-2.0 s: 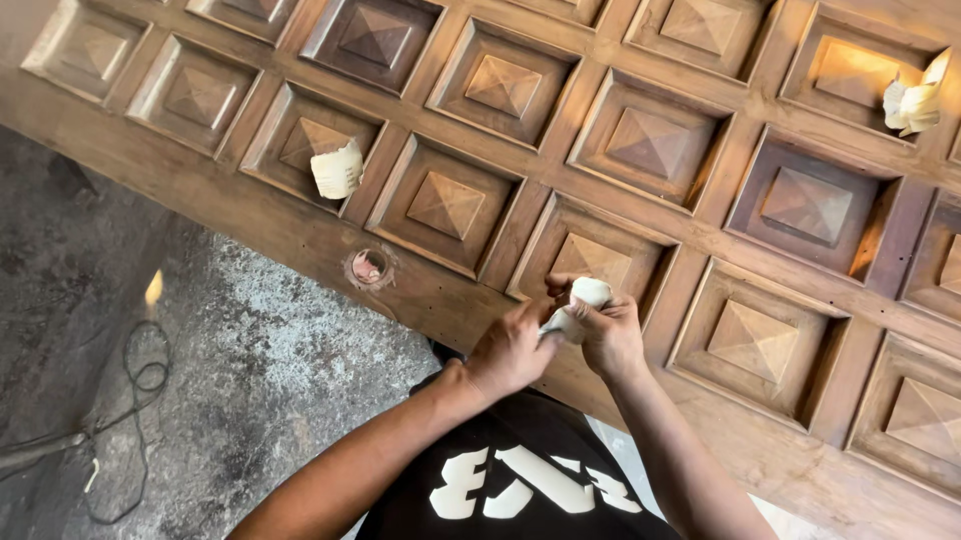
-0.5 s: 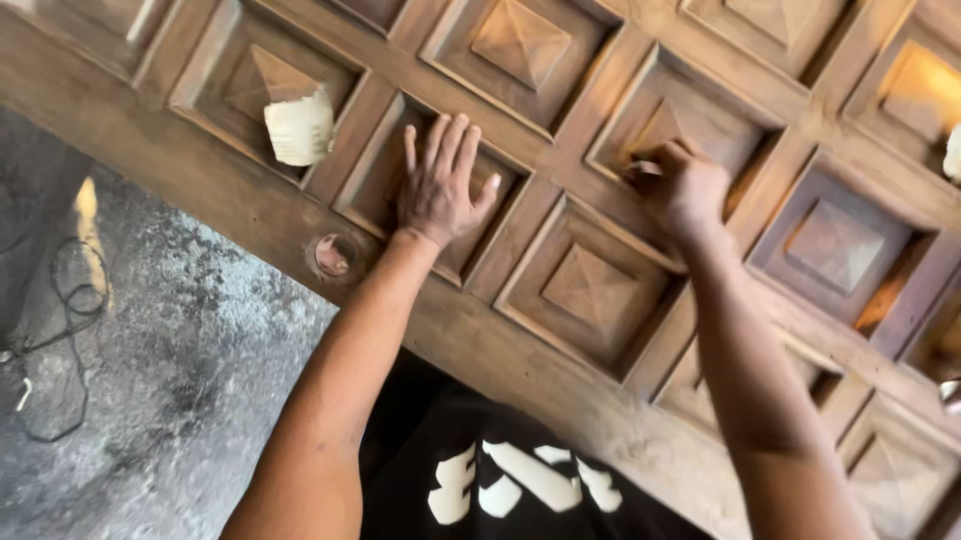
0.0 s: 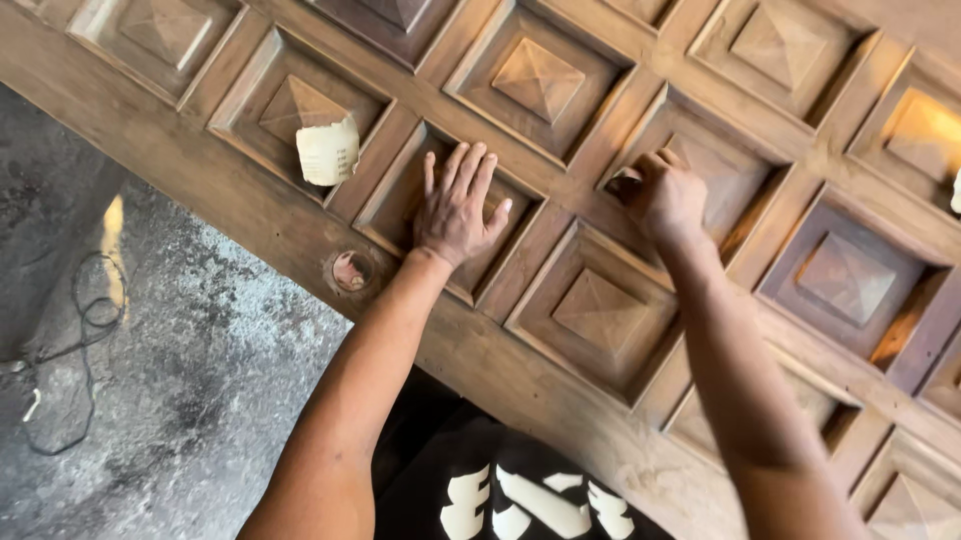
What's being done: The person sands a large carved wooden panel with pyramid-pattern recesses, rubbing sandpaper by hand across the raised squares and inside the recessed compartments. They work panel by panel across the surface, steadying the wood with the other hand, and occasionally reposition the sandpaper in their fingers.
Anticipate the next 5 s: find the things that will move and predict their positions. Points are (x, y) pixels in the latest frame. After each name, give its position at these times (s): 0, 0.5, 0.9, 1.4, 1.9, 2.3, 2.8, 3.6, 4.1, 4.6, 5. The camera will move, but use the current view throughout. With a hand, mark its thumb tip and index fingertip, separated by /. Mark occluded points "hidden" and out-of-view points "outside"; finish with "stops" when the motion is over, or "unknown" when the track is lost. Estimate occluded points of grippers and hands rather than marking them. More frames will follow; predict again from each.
small folded sandpaper piece: (623, 179) (714, 168) (681, 156) (664, 167) (678, 139) (654, 184) (633, 450) (478, 409) (491, 449) (535, 288) (636, 189)
left hand: (506, 203)/(489, 152) (504, 206)/(489, 155) (504, 205)/(490, 156) (503, 207)/(488, 156) (504, 205)/(488, 155) (508, 202)/(492, 151) (511, 232)/(501, 180) (465, 464)/(485, 370) (484, 440)/(519, 400) (523, 304)/(549, 281) (638, 201)/(663, 180)
right hand: (624, 182)/(640, 181) (701, 160)/(728, 161) (670, 135)/(693, 146) (666, 146)/(680, 150) (664, 142)/(689, 145) (651, 174)/(675, 174) (648, 440)/(656, 441) (477, 419)/(481, 406) (479, 473)/(498, 439) (668, 378)/(712, 368) (648, 370)/(712, 353)

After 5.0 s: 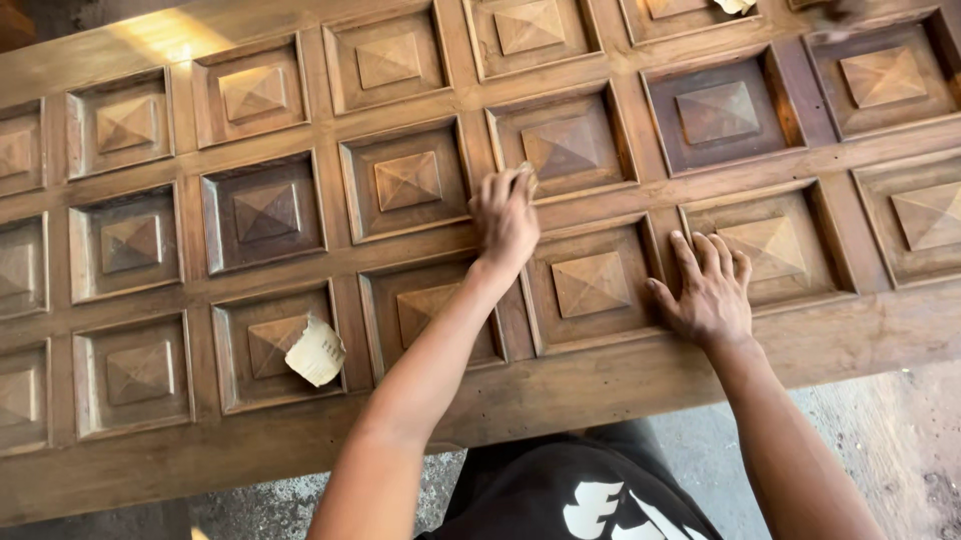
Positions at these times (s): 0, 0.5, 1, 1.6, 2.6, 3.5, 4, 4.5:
small folded sandpaper piece: (524, 179) (546, 148) (561, 127) (546, 129) (570, 127) (554, 128) (560, 121) (552, 150)
left hand: (532, 184)/(534, 158) (554, 150)/(549, 149) (568, 137)/(564, 125) (566, 142)/(573, 132) (570, 121)/(576, 112) (571, 143)/(586, 126) (566, 137)/(577, 122) (559, 117)/(562, 107)

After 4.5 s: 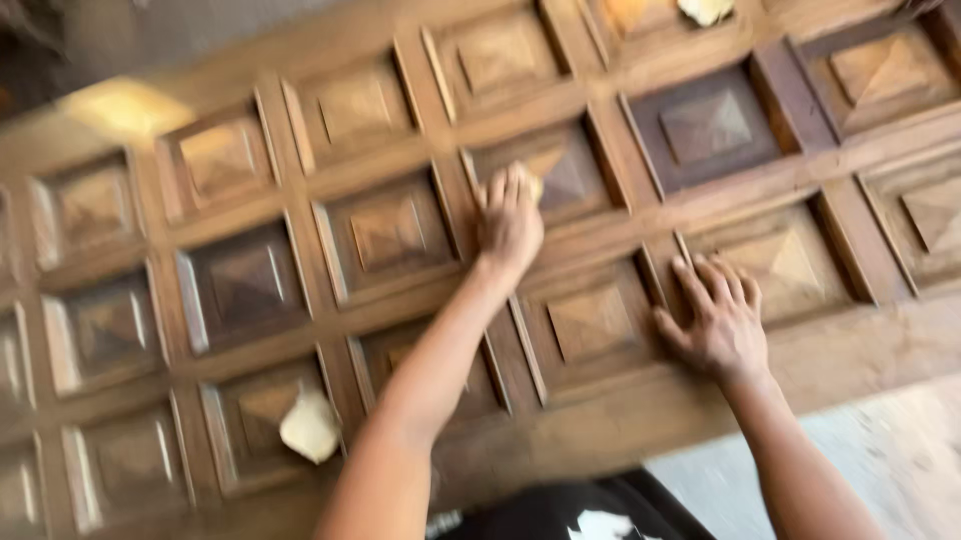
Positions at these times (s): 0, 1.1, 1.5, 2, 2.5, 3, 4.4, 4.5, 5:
small folded sandpaper piece: (530, 185) (542, 156) (553, 162) (570, 273) (589, 405) (612, 373) (558, 147) (561, 164) (553, 153)
left hand: (533, 151)/(535, 139) (564, 169)/(564, 156) (587, 197)/(579, 197) outside (606, 423)/(578, 425) (593, 381)/(573, 371) (404, 316)/(359, 296) stops
right hand: (654, 311)/(678, 256) (661, 309)/(683, 256) (660, 309)/(681, 255) (659, 306)/(680, 258) (662, 307)/(672, 268) (607, 366)/(601, 371) (560, 173)/(554, 157) stops

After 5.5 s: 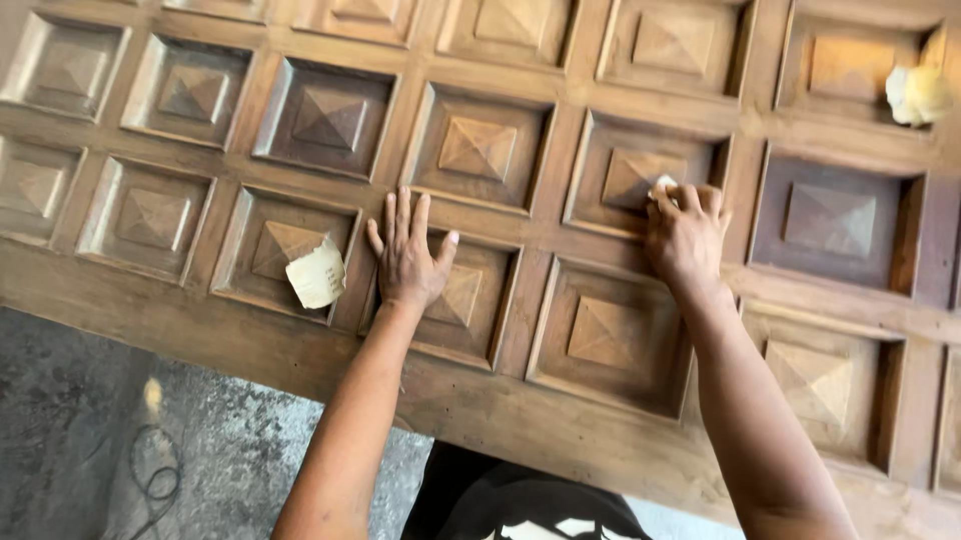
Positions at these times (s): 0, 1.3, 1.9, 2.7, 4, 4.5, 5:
small folded sandpaper piece: (662, 189) (665, 201) (665, 193) (672, 170) (680, 177) (688, 228) (695, 176)
right hand: (651, 188)/(654, 173) (651, 200)/(647, 181) (655, 196)/(652, 189) (661, 191)/(659, 189) (672, 194)/(677, 195) (693, 230)/(689, 230) (688, 187)/(696, 201)

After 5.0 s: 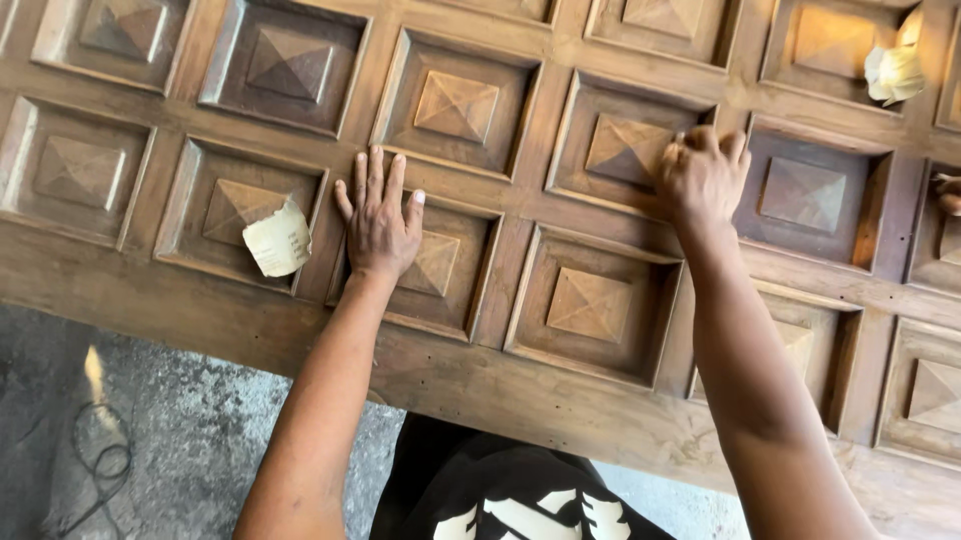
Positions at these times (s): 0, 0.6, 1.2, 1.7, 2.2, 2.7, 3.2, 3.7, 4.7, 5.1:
small folded sandpaper piece: (676, 145) (670, 186) (677, 149) (671, 181) (665, 183) (685, 126) (667, 174) (672, 171) (675, 149) (673, 129)
right hand: (669, 157)/(675, 171) (664, 178)/(670, 181) (670, 155)/(680, 169) (665, 192)/(673, 165) (674, 176)/(679, 169) (684, 150)/(681, 161) (676, 167)/(676, 164) (661, 178)/(668, 170) (672, 128)/(677, 131) (675, 133)/(678, 138)

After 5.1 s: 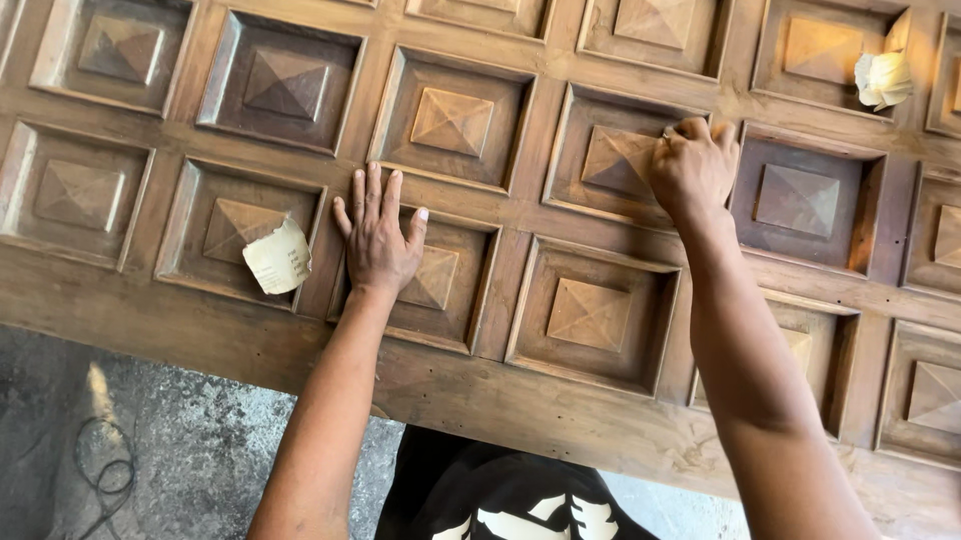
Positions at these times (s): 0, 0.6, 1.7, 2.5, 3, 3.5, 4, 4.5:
small folded sandpaper piece: (667, 137) (644, 136) (659, 121) (621, 107) (620, 108) (619, 116) (604, 107) (623, 114)
right hand: (668, 140)/(672, 145) (637, 125)/(646, 140) (645, 126)/(628, 108) (626, 125)/(610, 104) (637, 143)/(622, 116) (624, 123)/(613, 104) (621, 130)/(596, 104) (608, 121)/(603, 102)

